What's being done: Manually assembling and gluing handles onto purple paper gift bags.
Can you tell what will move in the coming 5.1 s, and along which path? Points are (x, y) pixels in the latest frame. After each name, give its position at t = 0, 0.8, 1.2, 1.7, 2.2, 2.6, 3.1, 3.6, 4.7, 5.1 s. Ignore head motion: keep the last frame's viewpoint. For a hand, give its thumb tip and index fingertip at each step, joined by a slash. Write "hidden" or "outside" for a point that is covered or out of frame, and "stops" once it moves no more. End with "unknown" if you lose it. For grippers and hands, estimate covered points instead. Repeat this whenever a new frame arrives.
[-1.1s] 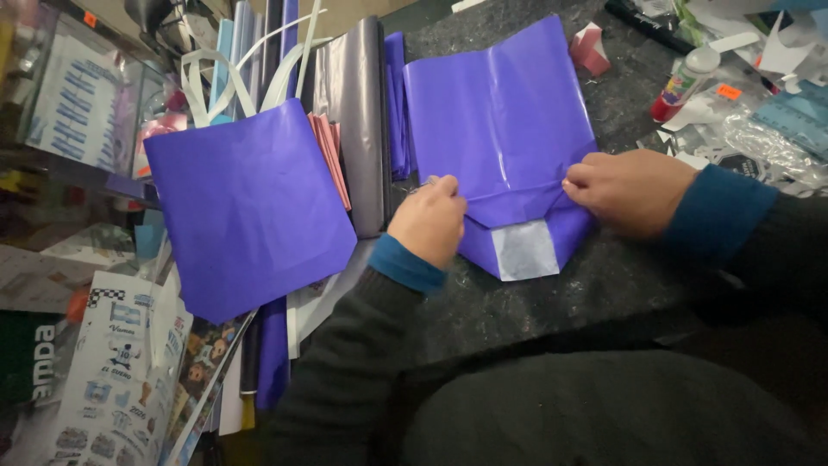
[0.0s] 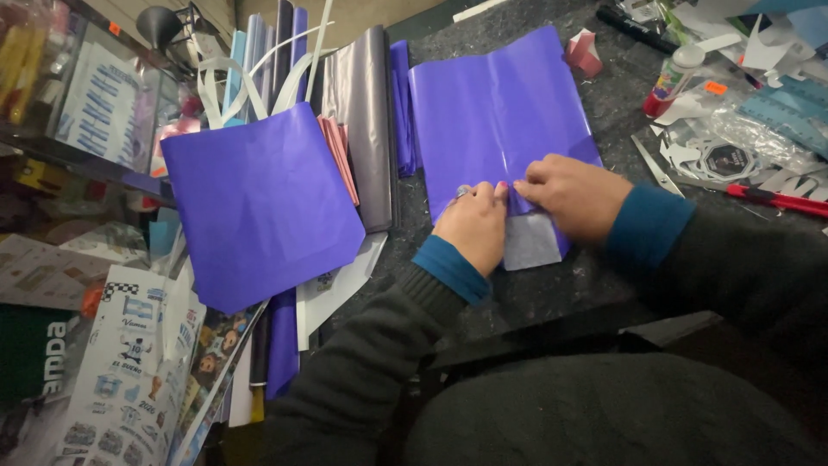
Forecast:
purple paper bag without handles: (506, 149) (508, 154) (508, 150) (509, 138) stops
left hand: (498, 209)/(497, 196) (457, 233)/(462, 205) (475, 264)/(473, 245) (477, 248)/(474, 241) (476, 234)/(470, 233) (479, 234)/(470, 235) (483, 232)/(468, 229) (485, 235)/(467, 232) (499, 244)/(491, 225) (591, 286)/(566, 212)
right hand: (546, 206)/(518, 189) (611, 180)/(590, 165) (605, 239)/(578, 222) (597, 240)/(578, 223) (590, 227)/(587, 217) (583, 215)/(589, 211) (578, 214)/(590, 208) (576, 217)/(586, 210) (580, 221)/(592, 214) (583, 217)/(592, 211)

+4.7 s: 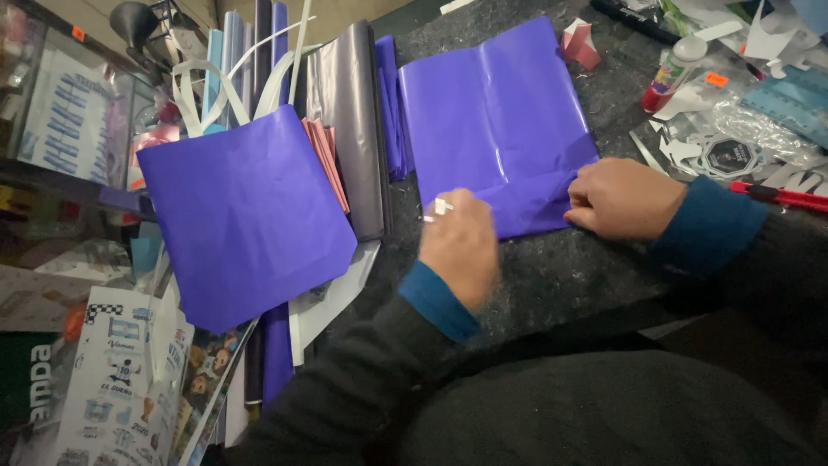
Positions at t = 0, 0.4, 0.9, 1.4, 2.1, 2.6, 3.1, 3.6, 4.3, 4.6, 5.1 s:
left hand: (489, 248)/(481, 229) (584, 288)/(557, 213) (585, 292)/(549, 207) (589, 303)/(548, 207) (573, 304)/(548, 206) (582, 312)/(539, 203) (551, 289)/(503, 184) (539, 288)/(486, 187) (520, 264)/(451, 173) (538, 238)/(503, 171) (533, 242)/(503, 175)
right hand: (571, 220)/(583, 213) (574, 216)/(583, 210) (570, 216)/(578, 208) (569, 219)/(581, 212) (530, 270)/(524, 207) (593, 305)/(605, 213) (501, 264)/(506, 180) (500, 270)/(507, 185) (641, 158)/(640, 100) (557, 202)/(540, 165) (544, 229)/(555, 181)

